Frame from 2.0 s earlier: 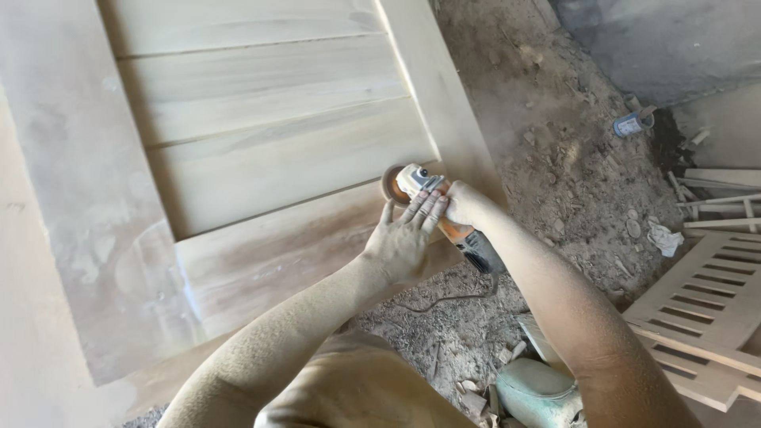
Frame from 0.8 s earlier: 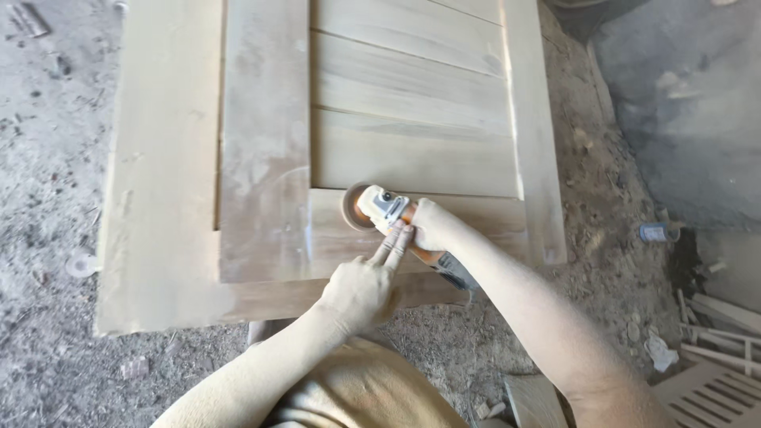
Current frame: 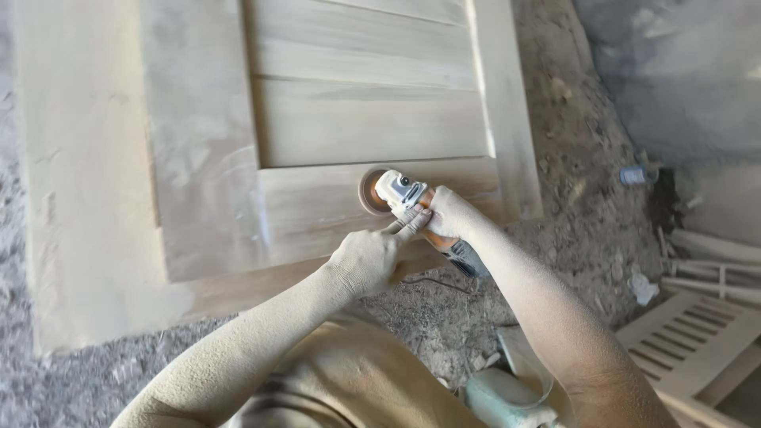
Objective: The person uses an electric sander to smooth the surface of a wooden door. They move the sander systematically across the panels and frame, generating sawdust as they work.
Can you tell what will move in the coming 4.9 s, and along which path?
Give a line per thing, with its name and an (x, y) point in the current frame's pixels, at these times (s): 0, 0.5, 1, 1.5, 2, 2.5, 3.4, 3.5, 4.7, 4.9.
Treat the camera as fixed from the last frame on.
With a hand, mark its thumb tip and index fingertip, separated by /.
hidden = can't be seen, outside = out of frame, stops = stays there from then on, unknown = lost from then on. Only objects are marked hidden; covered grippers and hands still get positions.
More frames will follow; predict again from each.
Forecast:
orange and grey electric disc sander: (424, 216) (525, 216) (513, 205) (377, 200) (360, 205) (468, 201) (527, 280) (522, 283) (456, 295) (465, 279)
left hand: (400, 269)/(418, 209) (511, 235)/(527, 204) (508, 229)/(507, 203) (350, 260)/(365, 194) (338, 264)/(339, 196) (450, 240)/(472, 186) (498, 316)/(483, 276) (507, 326)/(487, 280) (460, 363)/(449, 325) (471, 341)/(457, 309)
right hand: (416, 221)/(423, 207) (509, 208)/(510, 214) (500, 195)/(499, 200) (369, 201)/(374, 183) (354, 200)/(354, 186) (450, 203)/(458, 195) (540, 278)/(524, 261) (527, 277)/(511, 262) (454, 351)/(425, 342) (475, 325)/(455, 313)

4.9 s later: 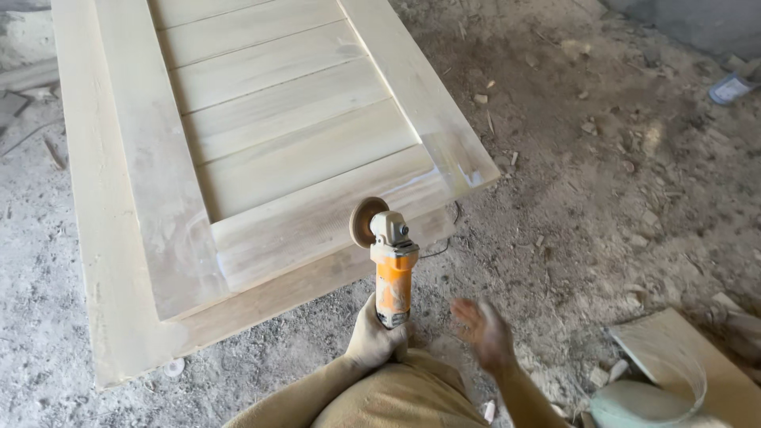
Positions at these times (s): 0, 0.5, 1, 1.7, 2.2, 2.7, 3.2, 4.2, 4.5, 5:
orange and grey electric disc sander: (394, 267) (392, 251) (287, 264) (230, 240) (215, 244) (235, 249) (250, 268) (263, 218) (211, 223) (317, 205)
left hand: (411, 325)/(400, 299) (419, 307)/(403, 283) (287, 325)/(257, 274) (224, 302)/(191, 254) (215, 311)/(170, 265) (227, 320)/(198, 270) (226, 329)/(199, 280) (245, 253)/(233, 203) (187, 272)/(153, 223) (288, 250)/(276, 192)
right hand: (454, 316)/(444, 311) (380, 258)/(375, 245) (294, 267)/(292, 258) (249, 244)/(245, 238) (240, 245)/(233, 246) (252, 252)/(249, 249) (275, 265)/(276, 261) (254, 201)/(263, 206) (227, 219)/(223, 210) (325, 206)/(327, 195)

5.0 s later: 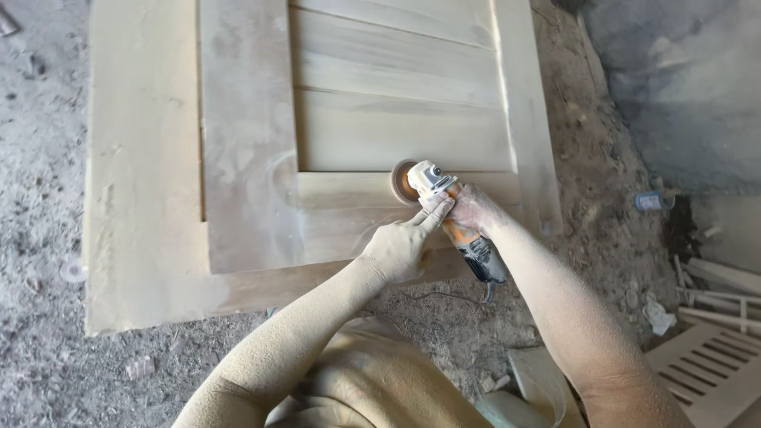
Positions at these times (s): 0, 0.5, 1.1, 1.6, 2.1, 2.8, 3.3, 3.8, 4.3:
orange and grey electric disc sander: (452, 214) (538, 219) (549, 226) (403, 193) (390, 237) (532, 236) (566, 238) (466, 234) (346, 231)
left hand: (426, 256)/(447, 198) (523, 243)/(550, 194) (532, 246)/(558, 205) (383, 247)/(392, 185) (363, 302)/(376, 243) (510, 262)/(545, 218) (555, 253)/(579, 211) (444, 282)/(462, 225) (333, 304)/(322, 238)
right hand: (437, 209)/(436, 195) (517, 208)/(515, 205) (528, 213)/(524, 213) (384, 199)/(383, 174) (376, 245)/(376, 228) (504, 230)/(508, 226) (548, 219)/(541, 221) (444, 233)/(442, 219) (345, 231)/(343, 215)

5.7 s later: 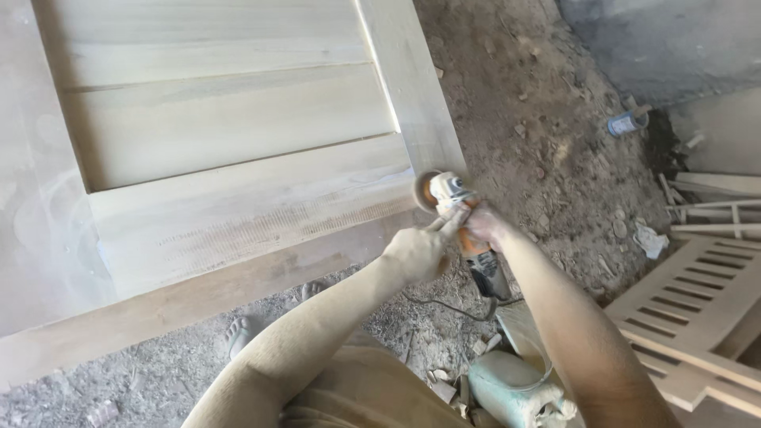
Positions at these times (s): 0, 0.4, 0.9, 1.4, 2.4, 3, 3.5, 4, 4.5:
orange and grey electric disc sander: (467, 229) (364, 247) (221, 266) (388, 246) (437, 212) (262, 242) (278, 249) (409, 228) (447, 205)
left hand: (435, 255)/(460, 212) (332, 306)/(338, 240) (184, 352)/(152, 283) (345, 296)/(366, 238) (405, 249)/(422, 193) (224, 319)/(210, 252) (248, 333)/(230, 262) (368, 287)/(388, 224) (415, 228)/(440, 179)
right hand: (447, 209)/(442, 212) (353, 238)/(356, 226) (231, 259)/(239, 248) (373, 232)/(371, 227) (422, 193)/(417, 196) (273, 230)/(266, 220) (286, 242)/(282, 233) (392, 214)/(395, 216) (436, 182)/(430, 189)

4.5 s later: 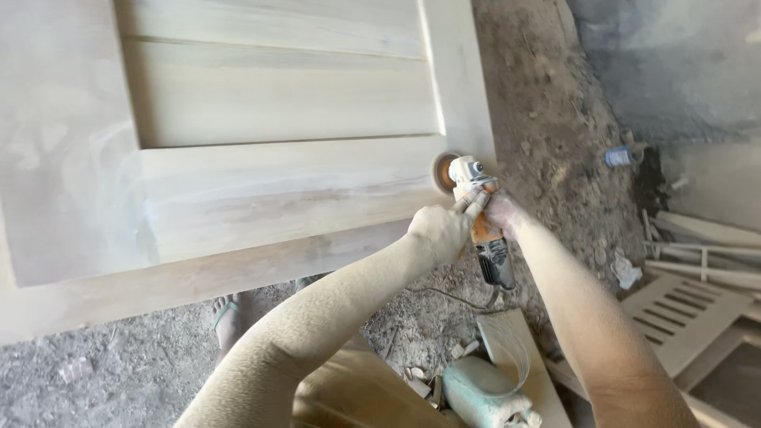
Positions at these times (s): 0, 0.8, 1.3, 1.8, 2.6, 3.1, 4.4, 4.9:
orange and grey electric disc sander: (480, 216) (230, 213) (359, 214) (482, 214) (269, 200) (324, 210) (368, 195) (274, 189)
left hand: (452, 237)/(482, 192) (211, 307)/(169, 226) (320, 284)/(330, 213) (446, 243)/(479, 201) (248, 283)/(218, 205) (286, 283)/(287, 209) (44, 171)/(2, 151) (42, 173)/(1, 151)
right hand: (467, 192)/(459, 198) (242, 200)/(243, 197) (351, 208)/(347, 188) (462, 196)/(460, 200) (269, 191)/(271, 182) (319, 200)/(320, 193) (339, 194)/(344, 180) (245, 194)/(255, 175)

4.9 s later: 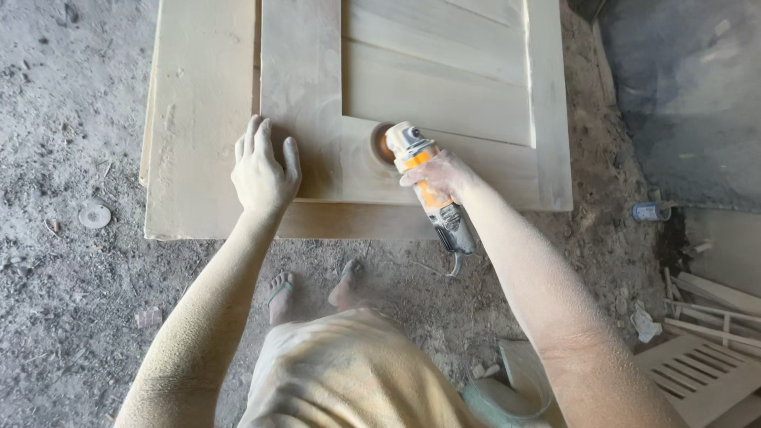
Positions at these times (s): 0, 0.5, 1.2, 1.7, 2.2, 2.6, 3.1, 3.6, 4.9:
orange and grey electric disc sander: (426, 181) (436, 182) (463, 208) (466, 200) (426, 192) (399, 193) (480, 178) (564, 201) (448, 171)
left hand: (286, 138)/(263, 118) (288, 142)/(267, 121) (290, 148)/(271, 131) (290, 146)/(271, 128) (290, 143)/(274, 126) (282, 140)/(267, 123) (287, 141)/(276, 127) (294, 150)/(283, 143) (286, 148)/(275, 132)
right hand: (405, 181)/(409, 168) (414, 185)/(416, 170) (442, 211)/(444, 196) (441, 201)/(442, 186) (405, 199)/(408, 181) (381, 209)/(377, 184) (462, 184)/(458, 168) (547, 193)/(547, 189) (429, 178)/(426, 162)

